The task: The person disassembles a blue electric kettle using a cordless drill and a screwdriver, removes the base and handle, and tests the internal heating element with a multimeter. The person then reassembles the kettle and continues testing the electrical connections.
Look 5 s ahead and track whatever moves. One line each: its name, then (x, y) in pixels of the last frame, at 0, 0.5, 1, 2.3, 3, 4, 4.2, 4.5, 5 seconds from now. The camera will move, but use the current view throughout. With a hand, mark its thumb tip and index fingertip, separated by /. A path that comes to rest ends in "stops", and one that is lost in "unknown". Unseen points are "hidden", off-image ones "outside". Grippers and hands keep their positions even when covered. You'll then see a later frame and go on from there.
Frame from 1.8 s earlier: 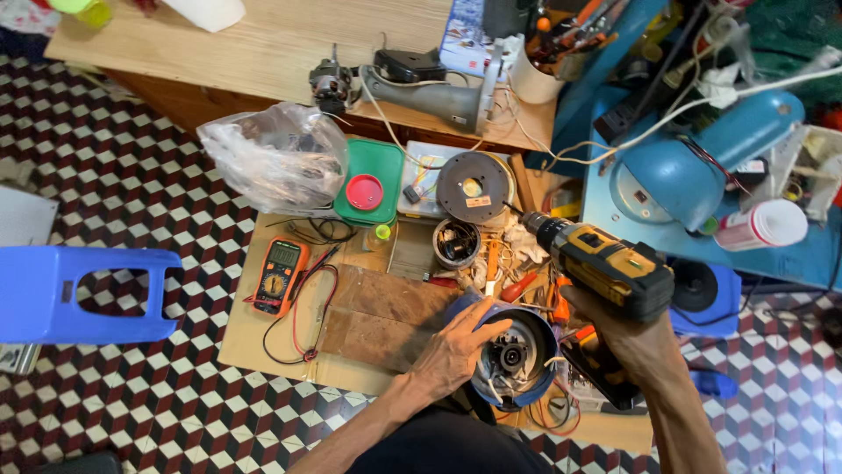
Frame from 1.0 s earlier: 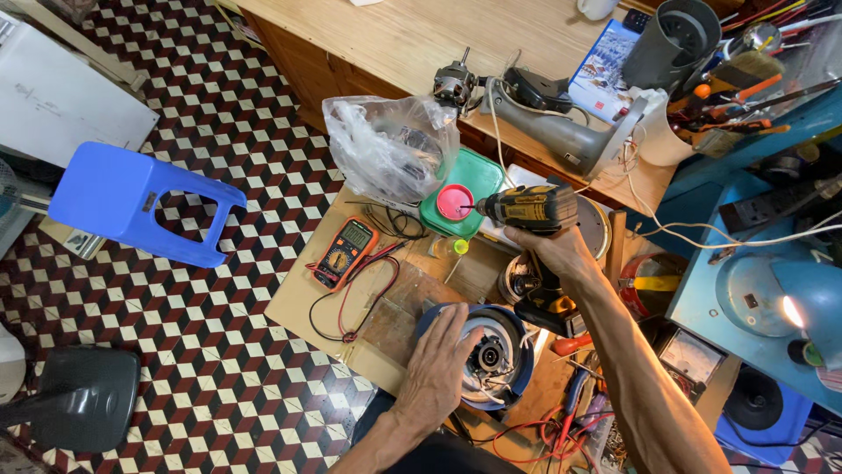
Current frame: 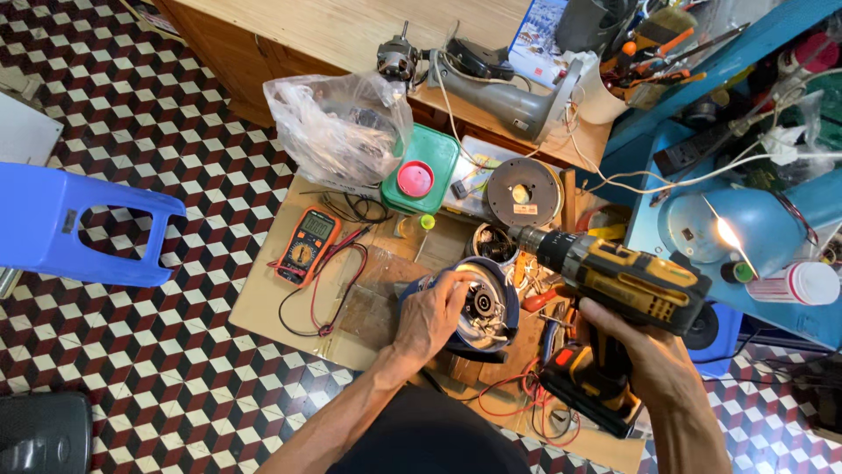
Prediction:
yellow and black cordless drill: (625, 292) (591, 369) (559, 372) (566, 390) (573, 366) (610, 380) (616, 388) (617, 387) (623, 383)
blue electric kettle: (468, 307) (461, 311) (445, 317) (438, 327) (444, 326) (452, 325) (453, 319) (461, 313) (466, 306)
left hand: (465, 285)/(467, 276) (424, 286)/(438, 287) (412, 299)/(412, 320) (415, 313)/(419, 310) (414, 310)/(420, 312) (444, 326)/(423, 292) (421, 314)/(418, 283) (426, 323)/(432, 278) (435, 308)/(448, 266)
right hand: (586, 303)/(584, 321) (561, 392)/(562, 377) (534, 401)/(533, 378) (543, 414)/(547, 402) (548, 391)/(539, 384) (579, 396)/(575, 388) (581, 403)/(578, 399) (583, 402)/(582, 396) (589, 396)/(586, 393)

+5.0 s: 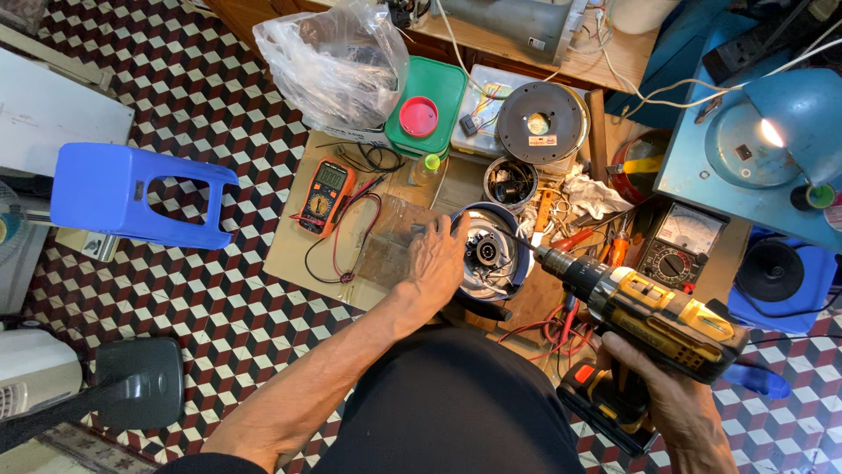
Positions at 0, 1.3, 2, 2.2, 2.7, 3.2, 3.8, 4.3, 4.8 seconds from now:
yellow and black cordless drill: (651, 327) (647, 325) (647, 327) (649, 328) (643, 340) (637, 339) (603, 315) (597, 310) (595, 304)
blue electric kettle: (484, 253) (488, 257) (489, 258) (490, 258) (481, 259) (459, 268) (465, 268) stops
left hand: (453, 256)/(464, 211) (458, 255)/(463, 220) (461, 251)/(464, 221) (463, 255)/(466, 218) (449, 259)/(458, 224) (427, 265)/(437, 252) (438, 269)/(443, 252) (442, 270)/(448, 255) (449, 270)/(452, 254)
right hand: (609, 339)/(609, 338) (610, 340)/(612, 333) (609, 342)/(613, 333) (610, 346)/(612, 338) (603, 354)/(603, 345) (590, 358)/(600, 343) (554, 341)/(556, 319) (546, 332)/(554, 323) (543, 330)/(552, 312)

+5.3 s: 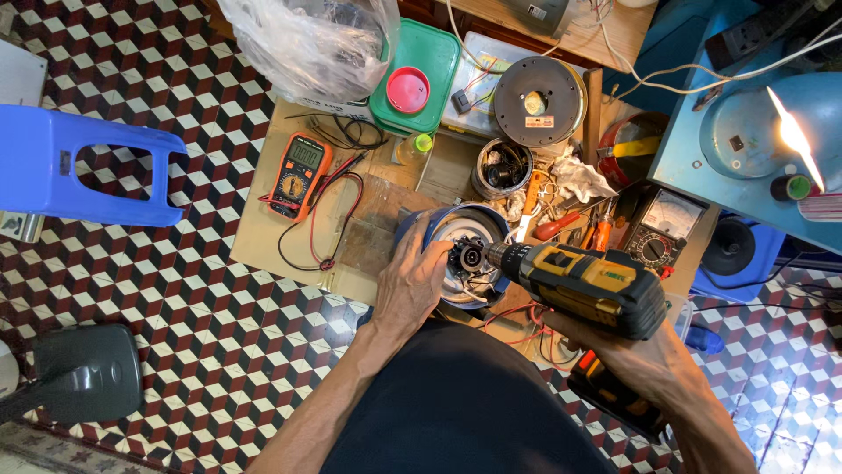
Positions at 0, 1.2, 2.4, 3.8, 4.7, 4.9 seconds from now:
yellow and black cordless drill: (592, 292) (590, 247) (551, 142) (618, 283) (536, 313) (534, 319)
blue electric kettle: (464, 257) (466, 253) (463, 263) (437, 282) (415, 310) (415, 310)
left hand: (443, 260)/(445, 244) (448, 258)/(452, 243) (435, 265)/(448, 232) (425, 239)/(414, 231) (406, 215)/(422, 224) (404, 220)/(414, 226)
right hand: (549, 321)/(548, 295) (554, 282)/(561, 277) (517, 175)/(528, 150) (566, 299)/(575, 280) (524, 346)/(527, 323) (516, 350)/(522, 333)

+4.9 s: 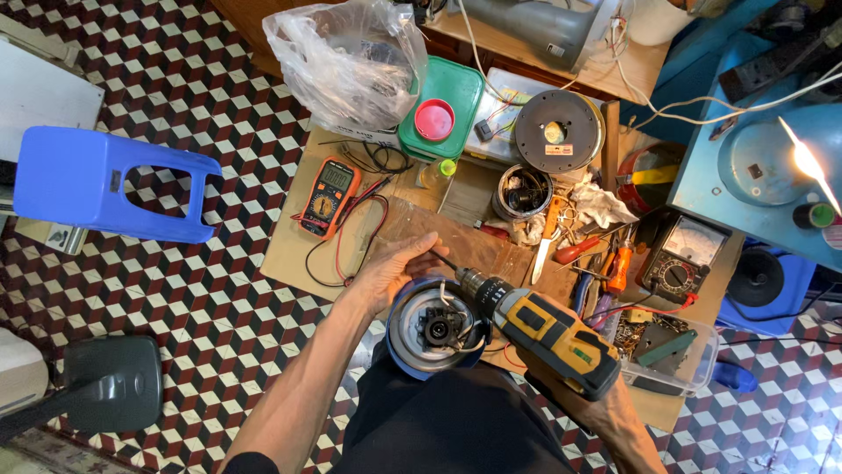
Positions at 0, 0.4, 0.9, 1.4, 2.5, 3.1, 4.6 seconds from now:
yellow and black cordless drill: (553, 342) (561, 337) (567, 320) (564, 320) (647, 408) (628, 406) (600, 383)
blue electric kettle: (435, 328) (435, 328) (435, 328) (435, 328) (488, 280) (487, 305) (489, 303)
left hand: (425, 240)/(435, 246) (426, 229)/(436, 230) (430, 224)/(437, 218) (429, 218)/(447, 228) (459, 240)/(465, 221) (473, 269)/(476, 248) (474, 264)/(475, 243)
right hand: (534, 373)/(540, 356) (541, 370)/(541, 346) (528, 339)/(532, 327) (530, 341)/(536, 323) (605, 435)/(601, 405) (584, 432)/(587, 406) (578, 410)/(583, 385)

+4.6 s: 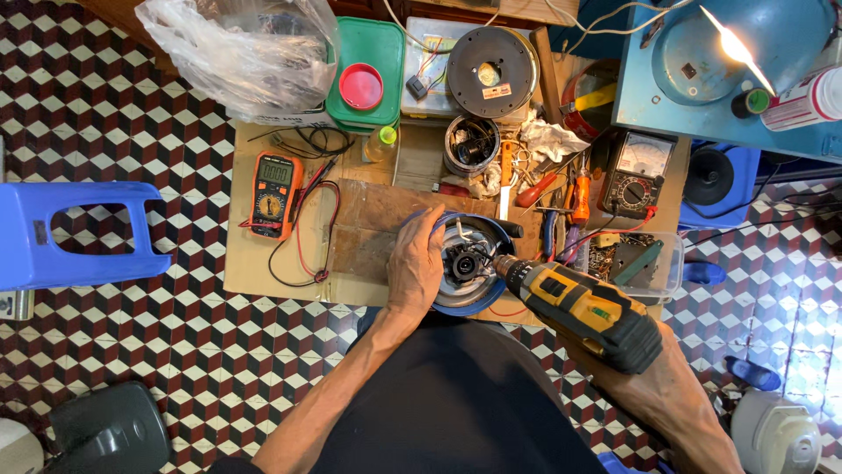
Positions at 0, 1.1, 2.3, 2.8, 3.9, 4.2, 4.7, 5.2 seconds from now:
yellow and black cordless drill: (585, 313) (594, 309) (608, 302) (611, 302) (655, 279) (650, 252) (622, 245) (590, 248)
left hand: (441, 229)/(438, 207) (442, 228)/(438, 203) (442, 224)/(437, 202) (441, 223)/(436, 200) (441, 254)/(453, 245) (453, 156)/(480, 167) (477, 144)/(486, 148) (472, 141)/(474, 146)
right hand: (570, 343)/(570, 319) (565, 342)/(569, 316) (579, 328)/(584, 315) (581, 334)/(585, 317) (614, 299)/(608, 274) (614, 275)/(601, 254) (589, 255)/(569, 236) (560, 254)/(546, 234)

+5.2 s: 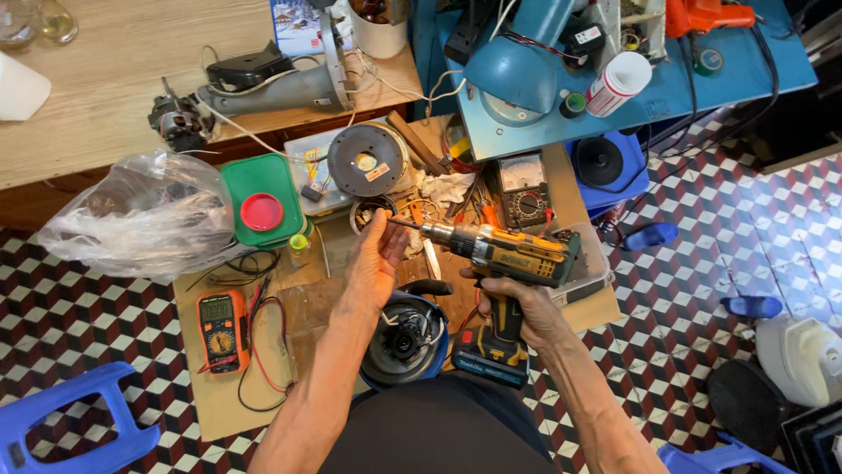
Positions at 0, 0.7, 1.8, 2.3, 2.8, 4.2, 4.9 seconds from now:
yellow and black cordless drill: (510, 266) (559, 339) (546, 392) (547, 385) (546, 383) (482, 302) (466, 292)
blue electric kettle: (403, 340) (405, 344) (403, 326) stops
left hand: (380, 216)/(386, 218) (393, 322)/(399, 288) (372, 305)/(381, 277) (376, 308)/(384, 279) (375, 307)/(383, 278) (370, 302)/(382, 271) (369, 299)/(383, 268)
right hand: (487, 282)/(472, 268) (536, 344)/(530, 326) (510, 407)/(503, 392) (511, 403)/(504, 390) (510, 400)/(504, 385) (469, 345)/(464, 298) (448, 334)/(437, 285)

